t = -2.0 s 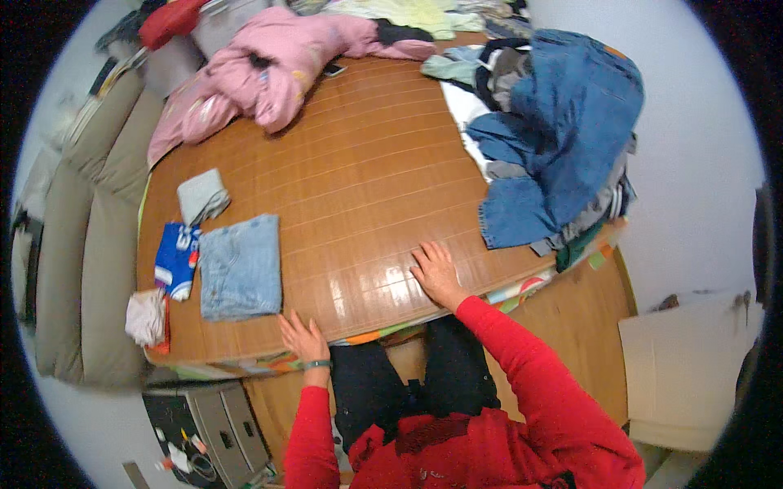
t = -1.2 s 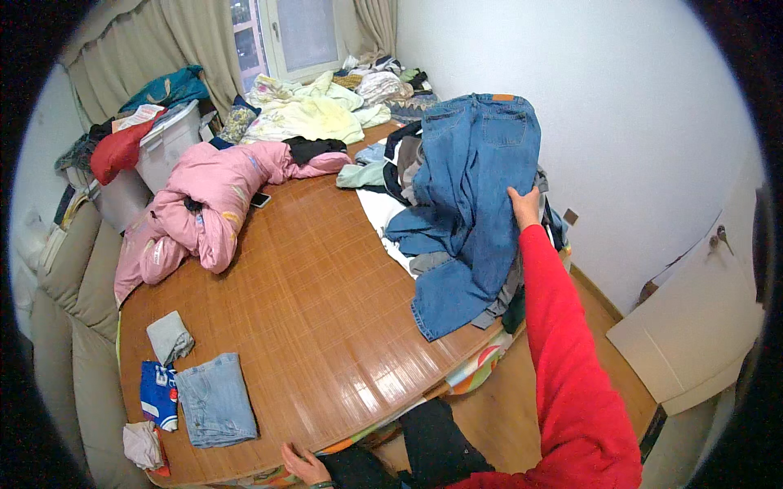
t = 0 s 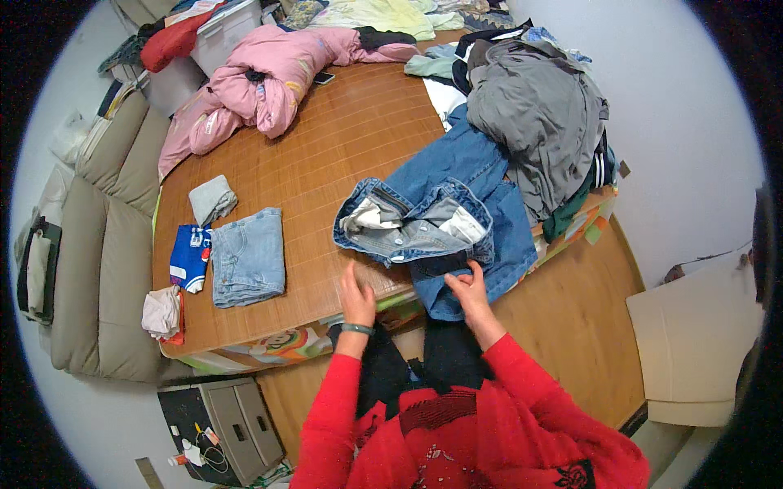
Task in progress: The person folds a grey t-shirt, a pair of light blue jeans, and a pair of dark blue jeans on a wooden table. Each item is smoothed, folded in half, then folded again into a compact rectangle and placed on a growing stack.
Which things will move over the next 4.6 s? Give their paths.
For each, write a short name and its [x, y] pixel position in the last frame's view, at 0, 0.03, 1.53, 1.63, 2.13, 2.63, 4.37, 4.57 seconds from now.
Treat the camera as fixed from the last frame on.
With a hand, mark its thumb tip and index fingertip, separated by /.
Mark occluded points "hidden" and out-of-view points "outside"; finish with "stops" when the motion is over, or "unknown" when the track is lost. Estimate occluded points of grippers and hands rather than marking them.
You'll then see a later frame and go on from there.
dark blue jeans: [447, 208] [448, 208] outside [399, 123] [400, 171] [388, 220] [449, 81] [451, 95]

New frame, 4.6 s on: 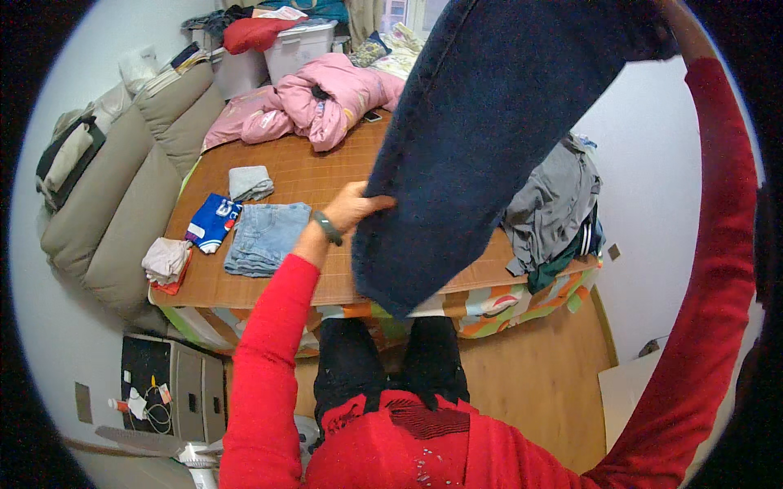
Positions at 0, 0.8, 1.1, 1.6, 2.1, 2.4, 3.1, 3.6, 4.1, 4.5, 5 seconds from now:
dark blue jeans: [477, 141] [392, 261] [390, 263] [395, 259] [401, 255] [399, 253] [398, 262] [399, 264] [405, 260] [400, 263] [389, 261]
left hand: [391, 201]/[394, 196] [381, 286]/[379, 263] [355, 302]/[351, 285] [415, 294]/[416, 281] [423, 278]/[418, 268] [426, 262]/[419, 269] [431, 299]/[424, 295] [430, 300]/[428, 304] [411, 296]/[410, 297] [402, 295]/[400, 293] [385, 289]/[386, 291]

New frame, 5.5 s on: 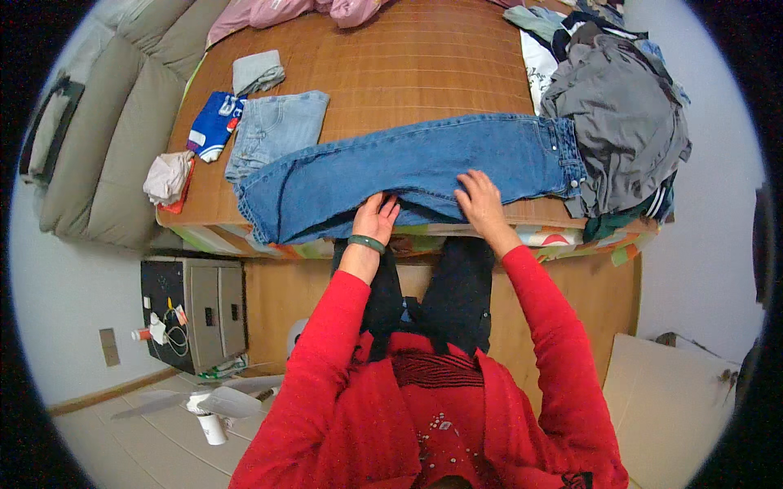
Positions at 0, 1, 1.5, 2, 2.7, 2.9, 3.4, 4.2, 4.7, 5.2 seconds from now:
dark blue jeans: [410, 169] [390, 175] [391, 173] [384, 177] [384, 179] [383, 181] [375, 177] [439, 158] [431, 169] [414, 172]
left hand: [377, 192]/[382, 188] [251, 195]/[228, 179] [242, 208]/[238, 204] [258, 221]/[249, 204] [260, 238]/[262, 229] [260, 237]/[266, 227] [249, 205]/[233, 189] [395, 218]/[374, 190] [356, 158]/[320, 132] [284, 130]/[278, 122]
right hand: [459, 193]/[464, 177] [456, 184]/[461, 184] [458, 180]/[461, 180] [459, 178]/[463, 180] [458, 189]/[462, 190] [459, 190]/[462, 191] [418, 199]/[422, 171] [440, 142]/[430, 140] [360, 176]/[358, 162] [321, 216]/[319, 196]

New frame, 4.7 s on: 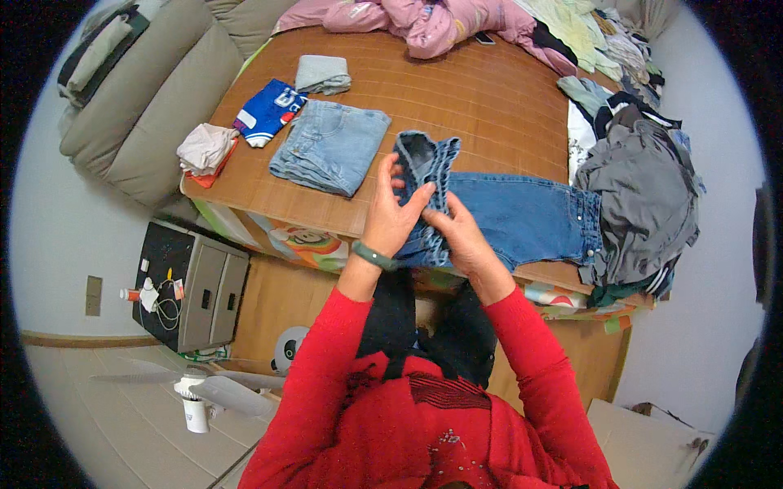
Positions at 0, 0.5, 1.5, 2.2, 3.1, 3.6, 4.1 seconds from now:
dark blue jeans: [489, 218] [470, 216] [461, 214] [430, 214] [446, 218] [455, 217] [455, 218]
left hand: [426, 191]/[397, 156] [359, 142]/[353, 133] [330, 139]/[334, 136] [280, 183]/[272, 174] [433, 273]/[435, 265] [435, 265]/[440, 255] [442, 253]/[446, 249]
right hand: [426, 208]/[423, 194] [375, 235]/[375, 215] [368, 190]/[363, 183] [430, 243]/[431, 228] [482, 261]/[485, 254] [500, 224]/[497, 223] [482, 206]/[488, 193]

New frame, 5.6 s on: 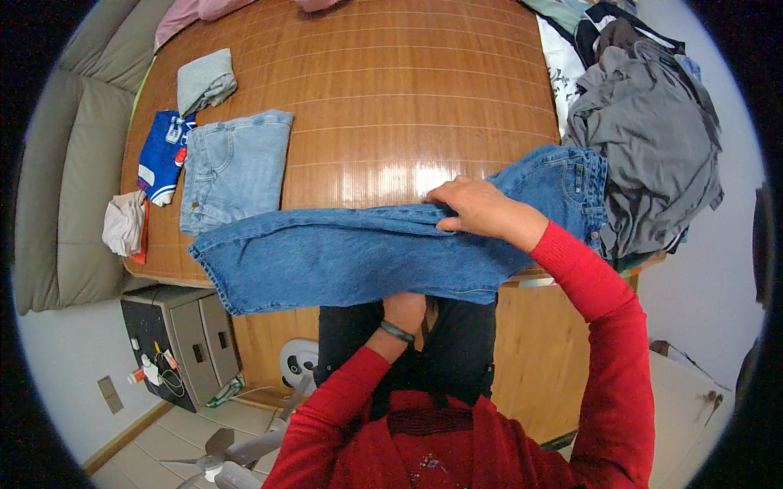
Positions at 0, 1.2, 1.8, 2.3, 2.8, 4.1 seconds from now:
dark blue jeans: [414, 251] [423, 235] [412, 232] [395, 229] [376, 230] [378, 227]
left hand: [429, 285]/[422, 265] [423, 291]/[424, 278] [406, 279]/[407, 276] [408, 279]/[400, 285] [361, 271]/[367, 268] [403, 261]/[406, 257]
right hand: [441, 219]/[438, 201] [456, 120]/[464, 118] [445, 290]/[448, 272] [414, 223]/[416, 193] [386, 196]/[383, 176] [384, 184]/[386, 173]

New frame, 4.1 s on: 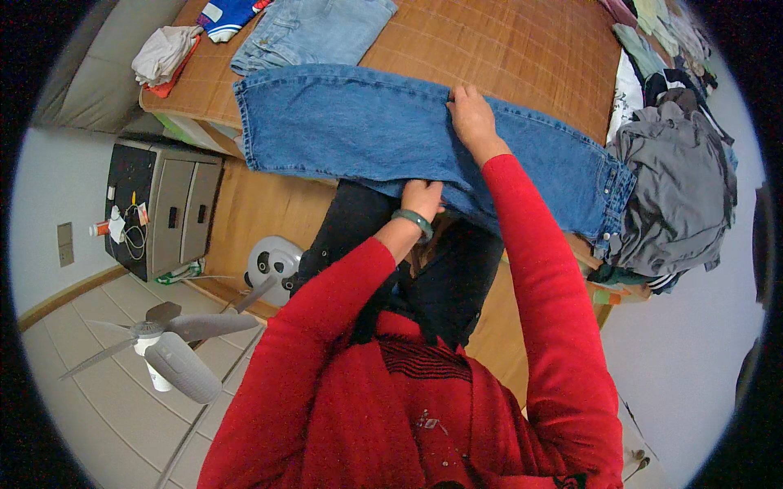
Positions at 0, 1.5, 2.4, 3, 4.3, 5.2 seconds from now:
dark blue jeans: [428, 137] [417, 133] [419, 144] [440, 146] [446, 147] [549, 164]
left hand: [440, 176]/[441, 177] [436, 171]/[437, 169] [369, 159]/[370, 165] [362, 148]/[361, 158] [279, 146]/[297, 142] [493, 113]/[500, 82]
right hand: [450, 103]/[455, 96] [451, 102]/[457, 95] [448, 103]/[454, 95] [481, 204]/[484, 195] [485, 213]/[493, 201] [498, 152]/[489, 135]

